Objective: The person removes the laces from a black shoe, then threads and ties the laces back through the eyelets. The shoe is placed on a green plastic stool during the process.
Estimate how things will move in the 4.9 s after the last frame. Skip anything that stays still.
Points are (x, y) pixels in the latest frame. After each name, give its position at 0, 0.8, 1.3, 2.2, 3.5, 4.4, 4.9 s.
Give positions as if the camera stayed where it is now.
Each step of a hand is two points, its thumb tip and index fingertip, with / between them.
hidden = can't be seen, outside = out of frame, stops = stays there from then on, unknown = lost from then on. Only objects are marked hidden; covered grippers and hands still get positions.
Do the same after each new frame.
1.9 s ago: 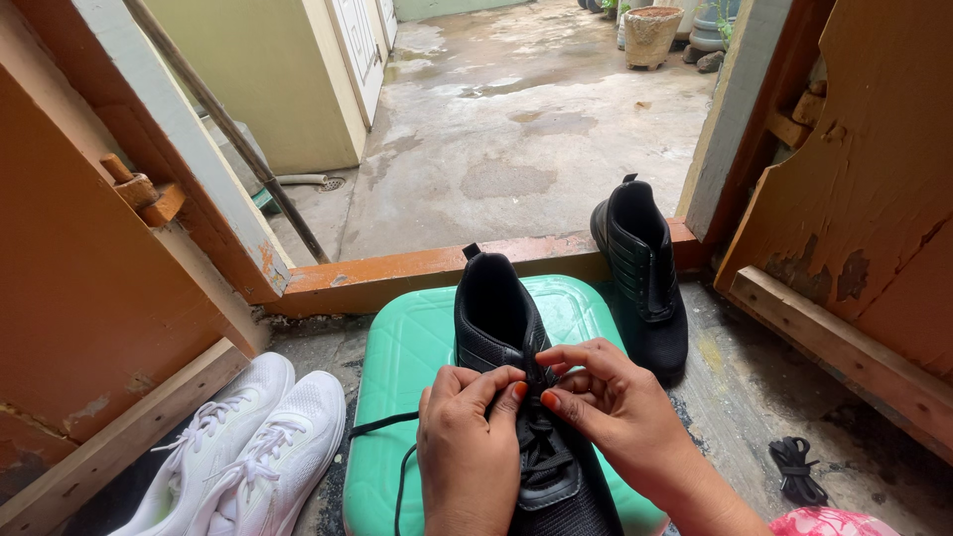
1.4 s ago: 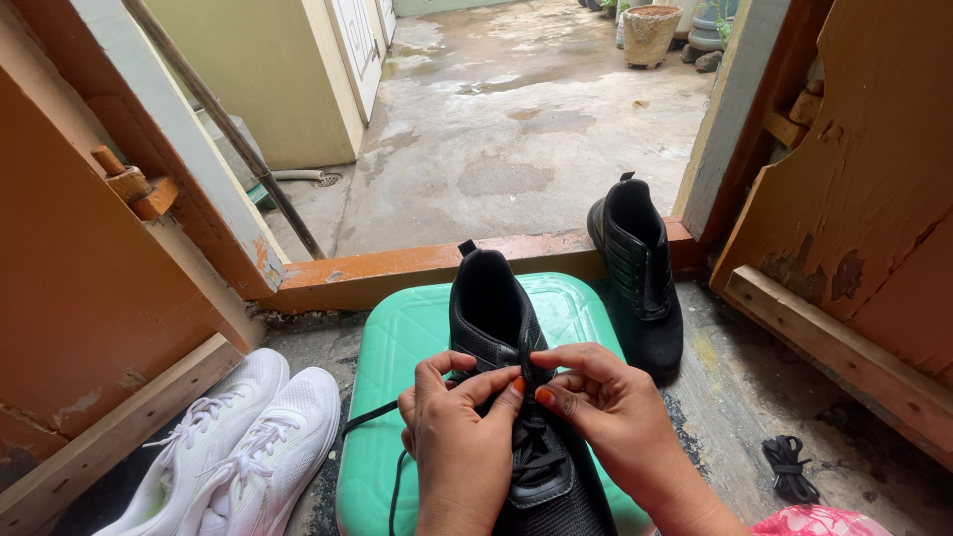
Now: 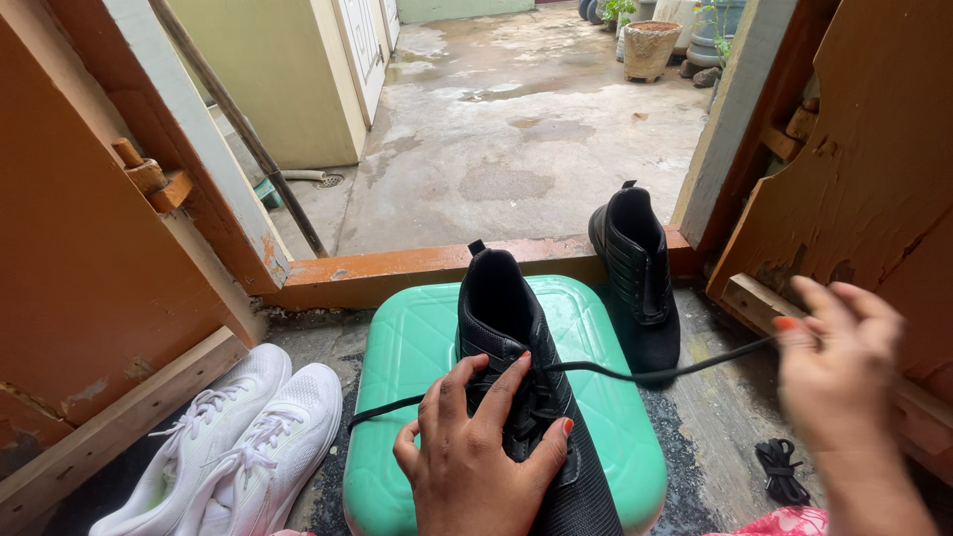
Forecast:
black shoelace: (545, 386) (547, 392) (549, 390) (533, 436) (532, 422) (531, 429) (533, 438)
left hand: (562, 434)/(521, 357) (571, 435)/(482, 318) (573, 433)/(487, 323) (497, 419)/(448, 397) (283, 409)/(305, 390) (327, 393)/(281, 385) (386, 420)/(360, 440)
right hand: (789, 319)/(797, 289) (683, 325)/(677, 322) (685, 326)/(679, 319) (564, 407)/(556, 402) (780, 354)/(762, 354) (857, 389)/(840, 372) (661, 371)/(639, 354)

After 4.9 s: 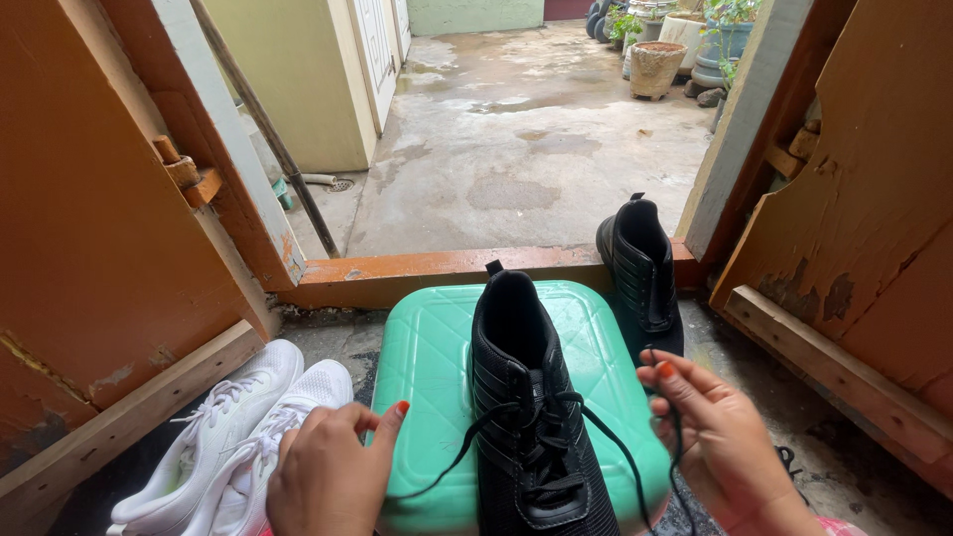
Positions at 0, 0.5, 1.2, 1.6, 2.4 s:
black shoelace: (545, 430) (545, 440) (526, 429) stops
left hand: (406, 409)/(379, 428) (509, 369)/(511, 344) (505, 372)/(521, 366) (495, 394)/(501, 353) (504, 400)/(513, 369)
right hand: (667, 370)/(646, 355) (591, 409)/(576, 399) (540, 413)/(545, 392) (538, 405)/(535, 386) (532, 401)/(527, 392)

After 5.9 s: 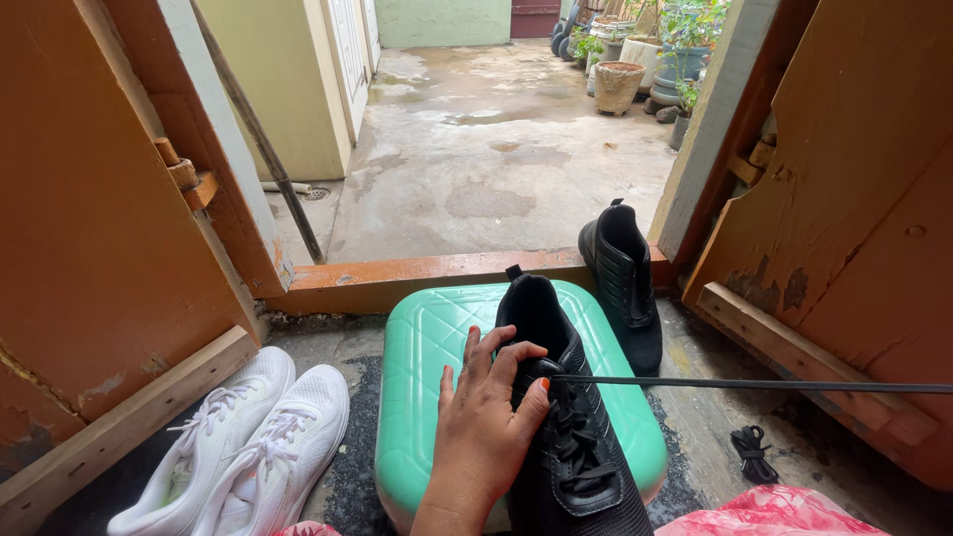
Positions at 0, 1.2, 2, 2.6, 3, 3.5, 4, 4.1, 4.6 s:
black shoelace: (575, 408) (573, 416) (574, 422) (568, 423) (576, 412) (568, 412) (552, 402) stops
left hand: (545, 384)/(541, 351) (532, 360)/(530, 353) (539, 439)/(518, 446) (564, 402)/(577, 433) (557, 391)/(558, 360) (532, 355)/(527, 372) (274, 361)/(279, 363) (266, 365)/(248, 384) (407, 399)/(382, 398)
right hand: (936, 374)/(910, 354) (575, 334)/(586, 362) (592, 377)/(598, 365) (563, 454)/(565, 448) (564, 469)/(563, 462) (560, 489)/(558, 470) (565, 483)/(563, 473) (568, 474)/(565, 473) (610, 439)/(616, 490)

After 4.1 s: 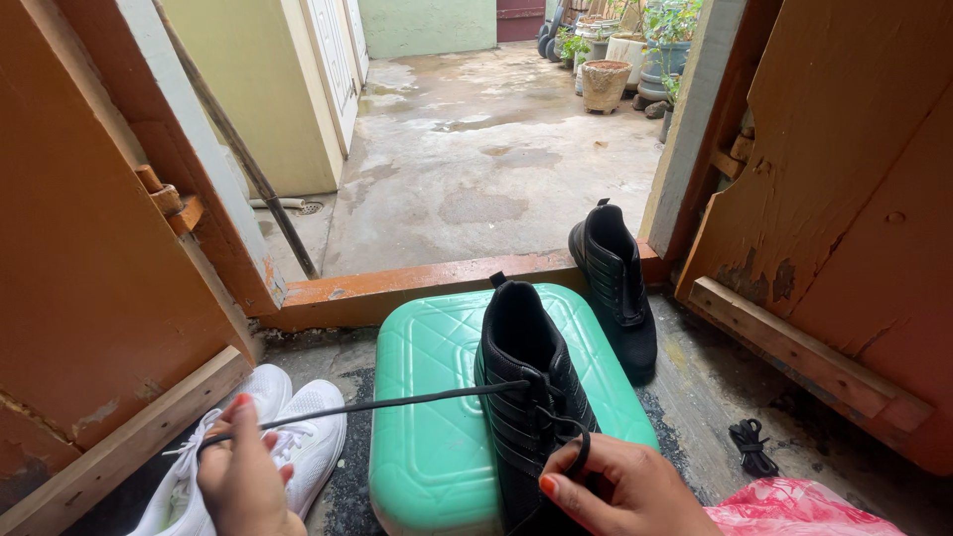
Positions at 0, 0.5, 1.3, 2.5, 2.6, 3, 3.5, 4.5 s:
black sneaker: (541, 412) (541, 412) (541, 412) (541, 412) (541, 412) (541, 412) (543, 419) (551, 386)
black shoelace: (536, 411) (539, 416) (553, 428) (564, 430) (563, 430) (555, 435) (554, 429) (554, 405)
left hand: (251, 391)/(236, 411) (391, 418)/(368, 417) (467, 421)/(461, 447) (578, 446)/(572, 421) (571, 447)/(568, 416) (552, 416)/(550, 391) (547, 400)/(540, 379) (550, 373)/(548, 366)
right hand: (554, 484)/(553, 482) (593, 446)/(603, 497) (710, 408)/(697, 425) (621, 421)/(610, 402) (616, 422)/(601, 406) (595, 398)/(570, 371) (599, 358)/(551, 364) (575, 390)/(564, 360)

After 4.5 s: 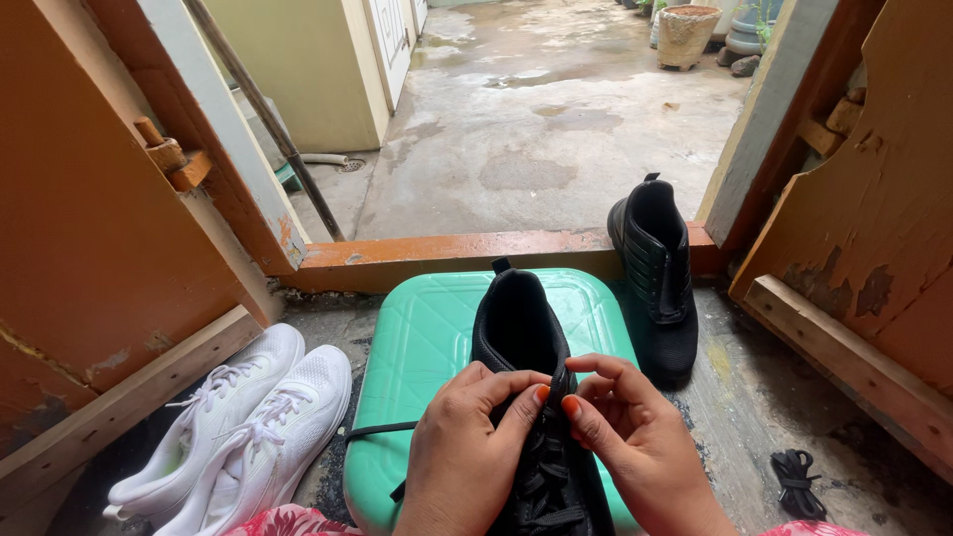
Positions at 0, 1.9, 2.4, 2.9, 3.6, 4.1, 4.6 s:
black sneaker: (538, 409) (543, 434) (546, 445) (541, 445) (529, 430) (531, 419) (531, 419)
black shoelace: (545, 426) (552, 396) (544, 389) (540, 385) (535, 445) (542, 426) (539, 431)
left hand: (540, 391)/(543, 379) (573, 441)/(538, 364) (572, 450)/(534, 366) (567, 449)/(527, 364) (499, 409)/(487, 419) (473, 390)/(495, 390) (492, 427)/(508, 441)
right hand: (575, 409)/(568, 369) (808, 335)/(793, 335) unknown

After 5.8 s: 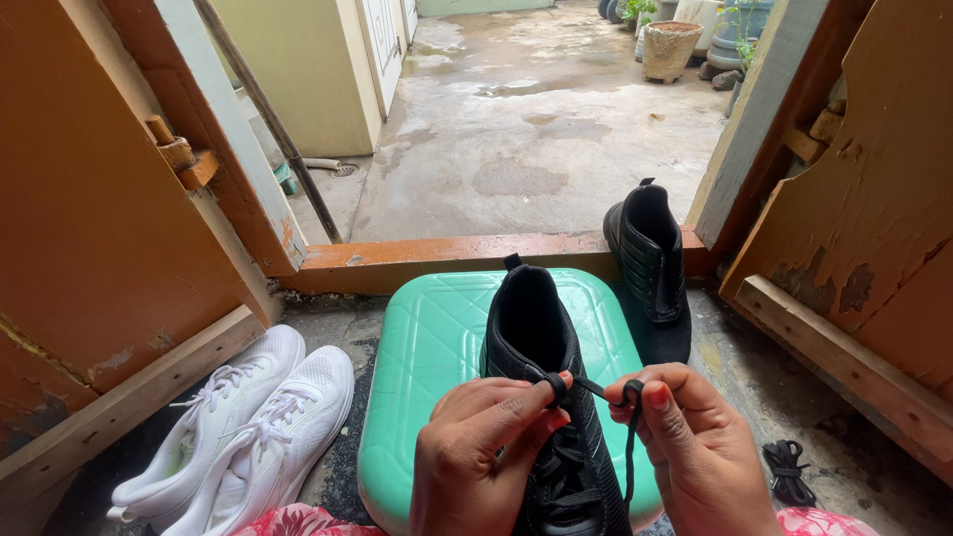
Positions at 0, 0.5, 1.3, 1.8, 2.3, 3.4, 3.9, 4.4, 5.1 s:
black shoelace: (572, 415) (566, 417) (571, 443) (583, 447) (560, 428) (560, 424) (570, 411) (571, 408) (566, 403)
left hand: (560, 421)/(561, 380) (519, 399)/(484, 409) (573, 441)/(576, 451) (560, 411)/(513, 358) (555, 433)/(533, 351) (561, 420)/(550, 380) (550, 419)/(540, 380) (532, 405)/(522, 371) (492, 379)/(487, 371)
right hand: (662, 391)/(633, 389) (654, 381)/(642, 382) (576, 511)/(590, 465) (642, 424)/(638, 405) (580, 480)/(558, 359) (573, 415)/(562, 384) (682, 367)/(659, 307) (803, 323)/(795, 304) (745, 362)/(743, 352)

